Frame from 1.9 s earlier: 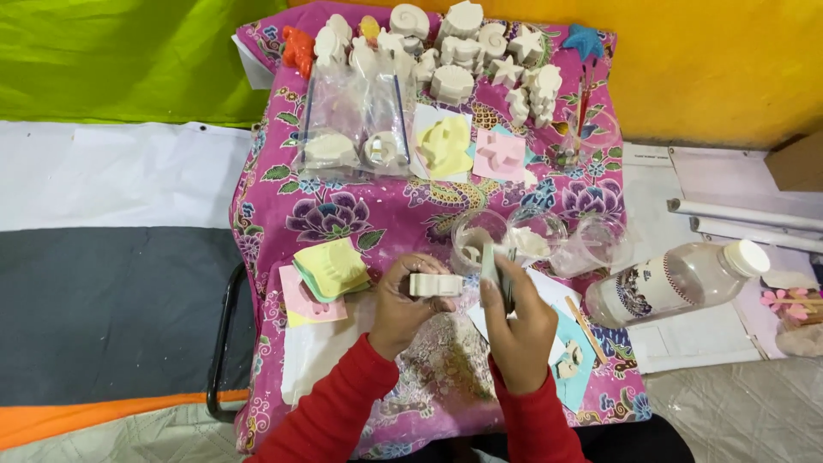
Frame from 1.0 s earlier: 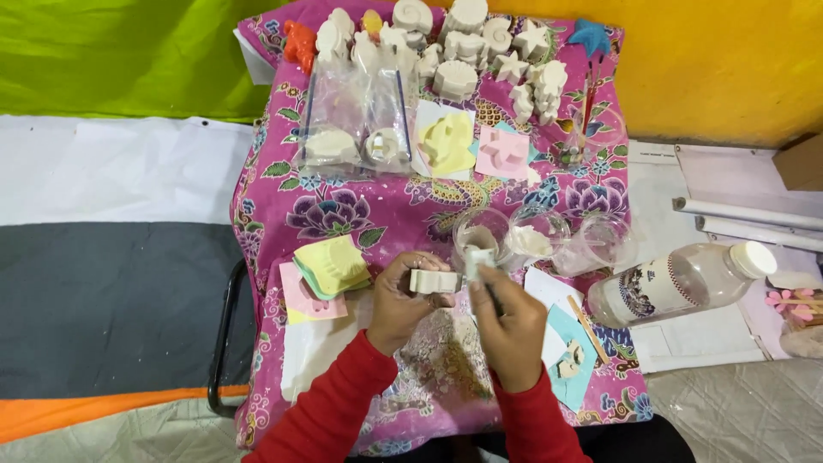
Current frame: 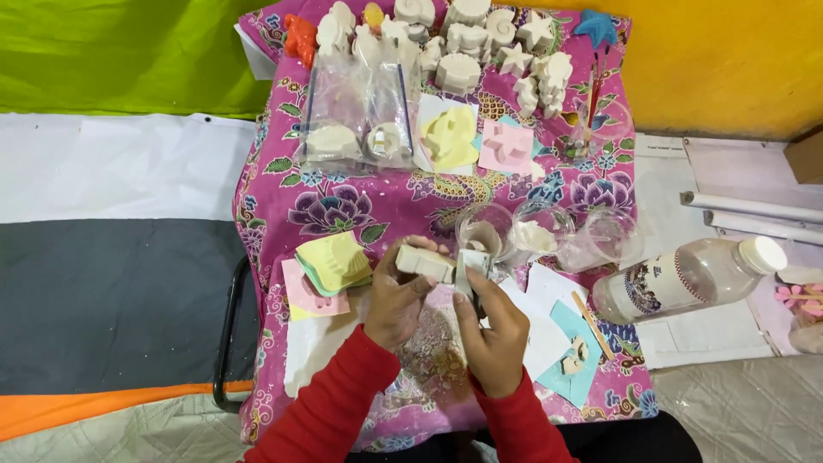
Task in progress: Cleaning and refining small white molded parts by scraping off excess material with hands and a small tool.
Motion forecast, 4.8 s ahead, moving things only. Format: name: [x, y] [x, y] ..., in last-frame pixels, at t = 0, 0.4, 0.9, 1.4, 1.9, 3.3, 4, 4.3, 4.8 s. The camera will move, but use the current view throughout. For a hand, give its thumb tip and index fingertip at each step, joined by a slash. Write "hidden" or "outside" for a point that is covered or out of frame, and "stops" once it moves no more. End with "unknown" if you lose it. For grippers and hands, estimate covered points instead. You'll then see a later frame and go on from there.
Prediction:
white molded plaster figure: [426, 264] [427, 260] [421, 256] [421, 257] [431, 249] [442, 267] [450, 259] [447, 278] [448, 282]
folded gray sandpaper: [472, 273] [476, 266] [471, 264] [466, 260] [452, 279] [473, 261] [459, 277] [475, 261] [478, 265]
left hand: [432, 283]/[424, 245] [431, 283]/[424, 237] [422, 276]/[415, 235] [415, 271]/[417, 235] [428, 264]/[428, 230] [436, 263]/[445, 236] [443, 267]/[454, 247] [443, 270]/[451, 253] [443, 274]/[457, 257]
right hand: [459, 298]/[469, 270] [462, 287]/[463, 271] [457, 286]/[462, 260] [453, 287]/[457, 257] [448, 296]/[446, 274] [471, 281]/[460, 268] [467, 292]/[445, 277] [484, 277]/[460, 263] [487, 283]/[482, 271]

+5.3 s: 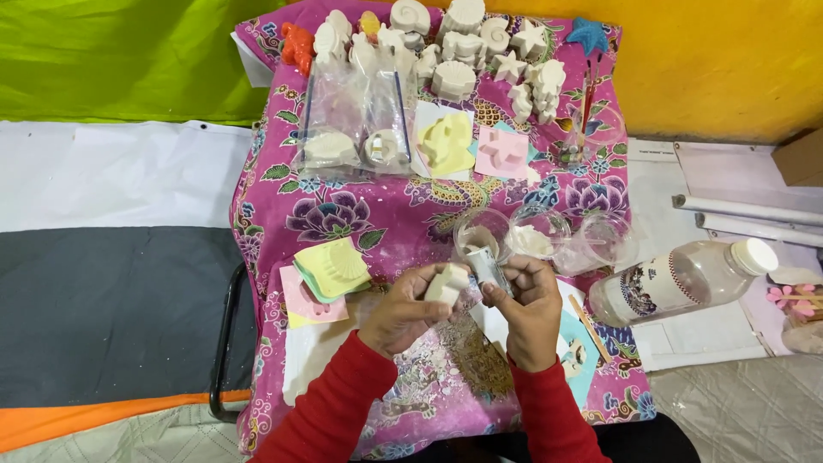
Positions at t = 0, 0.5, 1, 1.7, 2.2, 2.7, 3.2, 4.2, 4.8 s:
white molded plaster figure: [445, 287] [454, 301] [456, 294] [453, 292] [456, 291] [454, 294] [461, 291] [462, 294] [460, 287]
folded gray sandpaper: [487, 271] [494, 287] [475, 299] [474, 305] [465, 297] [501, 276] [530, 264] [488, 294] [466, 307]
left hand: [450, 310]/[463, 271] [455, 332]/[473, 278] [467, 334]/[476, 272] [462, 332]/[471, 269] [466, 327]/[473, 270] [471, 333]/[472, 268] [467, 322]/[465, 253] [460, 336]/[468, 257] [462, 330]/[469, 256]
right hand: [487, 282]/[511, 262] [477, 299]/[491, 273] [482, 306]/[479, 295] [487, 307]/[481, 299] [480, 297]/[467, 294] [506, 282]/[502, 269] [525, 276]/[541, 253] [486, 315]/[505, 288] [477, 326]/[463, 307]

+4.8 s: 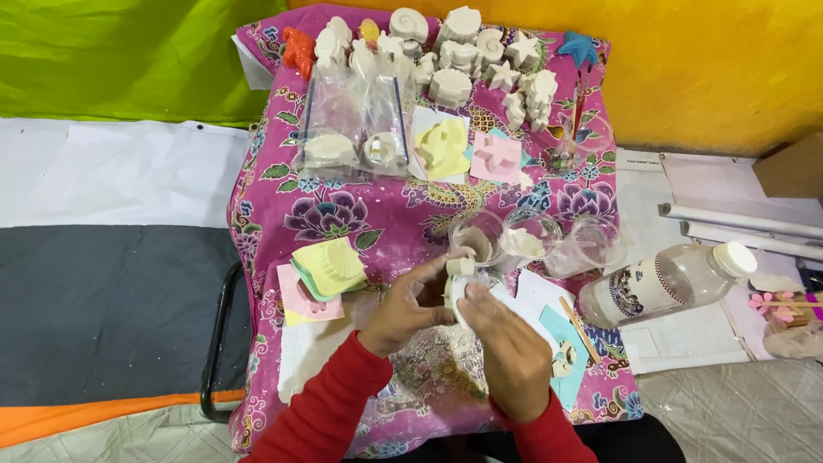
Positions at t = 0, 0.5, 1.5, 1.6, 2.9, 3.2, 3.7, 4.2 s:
folded gray sandpaper: [463, 301] [458, 317] [482, 274] [498, 290] [498, 294] [469, 294] [483, 286] [485, 294]
left hand: [459, 323]/[465, 253] [457, 324]/[462, 254] [456, 327]/[457, 258] [456, 327]/[457, 257] [455, 323]/[453, 260] [455, 322]/[453, 260] [448, 319]/[456, 258] [442, 290]/[452, 239]
right hand: [473, 320]/[460, 301] [463, 338]/[456, 322] [494, 290]/[492, 267] [515, 302]/[514, 285] [499, 305]/[506, 289] [475, 302]/[478, 290] [480, 295]/[488, 280] [487, 303]/[492, 292]

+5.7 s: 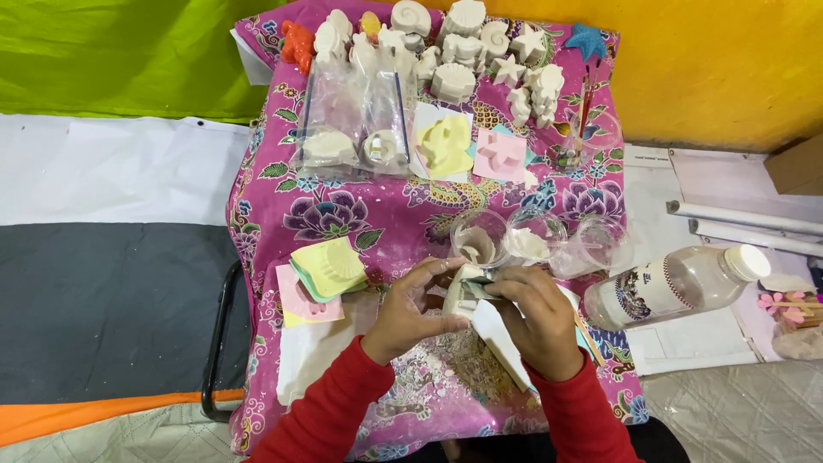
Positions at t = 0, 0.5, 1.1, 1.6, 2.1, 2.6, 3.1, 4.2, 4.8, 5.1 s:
white molded plaster figure: [462, 292] [459, 289] [457, 288] [455, 289] [456, 289] [456, 290] [454, 289] [448, 291] [448, 286] [445, 277]
folded gray sandpaper: [478, 288] [478, 284] [490, 271] [508, 263] [478, 275] [468, 285] [470, 284] [475, 279] [474, 291] [478, 286]
left hand: [473, 329]/[464, 261] [472, 324]/[460, 255] [472, 322]/[459, 254] [470, 320]/[457, 253] [471, 325]/[458, 255] [468, 322]/[454, 250] [466, 324]/[453, 255] [454, 304]/[455, 264] [452, 299]/[451, 262] [441, 286]/[443, 257]
right hand: [485, 290]/[485, 287] [488, 279]/[482, 285] [501, 273]/[492, 279] [521, 267]/[511, 266] [495, 278]/[487, 278] [488, 279]/[473, 284] [494, 277]/[476, 279] [475, 289]/[483, 273] [471, 303]/[480, 288] [465, 294]/[476, 287]

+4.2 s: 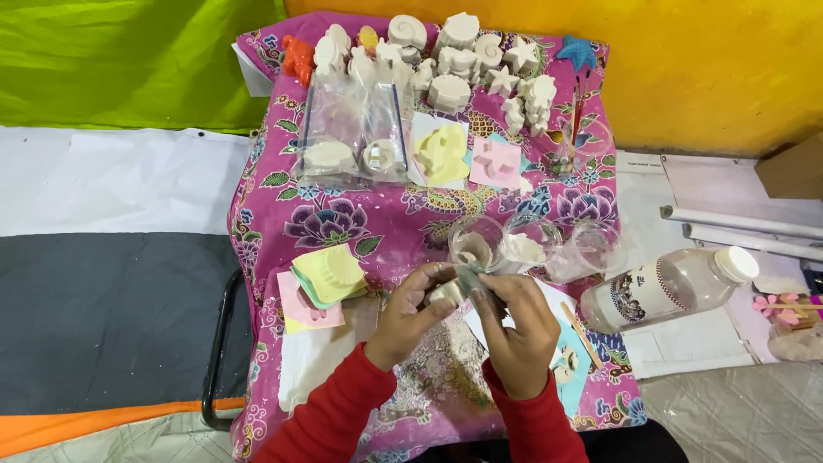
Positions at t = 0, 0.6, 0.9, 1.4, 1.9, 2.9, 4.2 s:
white molded plaster figure: [446, 295] [446, 290] [443, 281] [436, 280] [440, 285] [422, 273] [428, 285]
folded gray sandpaper: [472, 282] [472, 294] [475, 289] [461, 288] [463, 265] [437, 282] [452, 265]
left hand: [452, 307]/[453, 268] [450, 302]/[449, 267] [439, 289]/[441, 262] [434, 292]/[438, 264] [443, 292]/[447, 272] [402, 263]/[423, 249] [412, 259]/[441, 259]
right hand: [472, 292]/[480, 275] [468, 305]/[477, 291] [462, 297]/[473, 289] [457, 293]/[466, 275] [457, 269]/[457, 262] [440, 298]/[441, 277] [459, 269]/[460, 268]

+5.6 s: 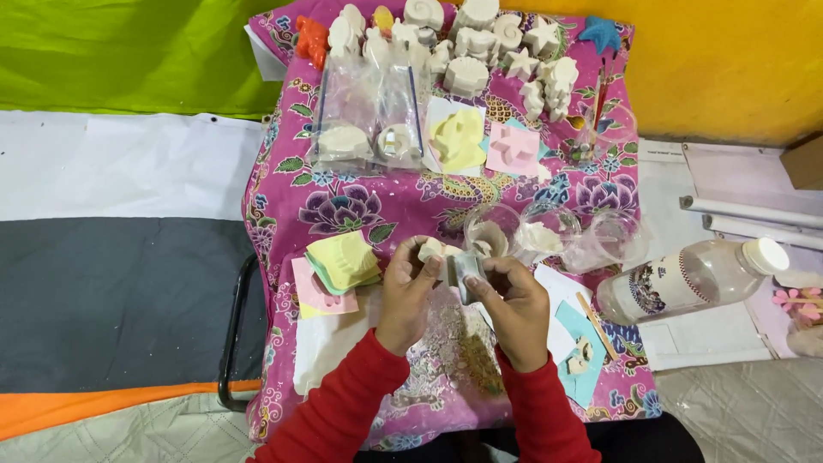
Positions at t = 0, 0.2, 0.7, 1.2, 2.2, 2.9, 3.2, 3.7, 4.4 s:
white molded plaster figure: [438, 255] [443, 255] [446, 248] [452, 254] [450, 259] [455, 263] [454, 264] [457, 276] [454, 289]
folded gray sandpaper: [465, 274] [489, 269] [465, 262] [466, 265] [503, 257] [497, 250] [488, 256] [505, 263] [495, 276]
left hand: [435, 256]/[429, 239] [430, 253]/[419, 235] [438, 254]/[430, 240] [434, 255]/[432, 249] [432, 255]/[442, 245] [437, 260]/[446, 248] [438, 260]/[446, 248] [445, 263]/[457, 248] [445, 284]/[464, 252]
right hand: [468, 281]/[482, 268] [494, 275]/[505, 265] [465, 264]/[477, 254] [472, 265]/[478, 258] [512, 260]/[510, 256] [508, 251]/[500, 248] [500, 265]/[487, 260] [516, 268]/[516, 252] [502, 286]/[503, 261]

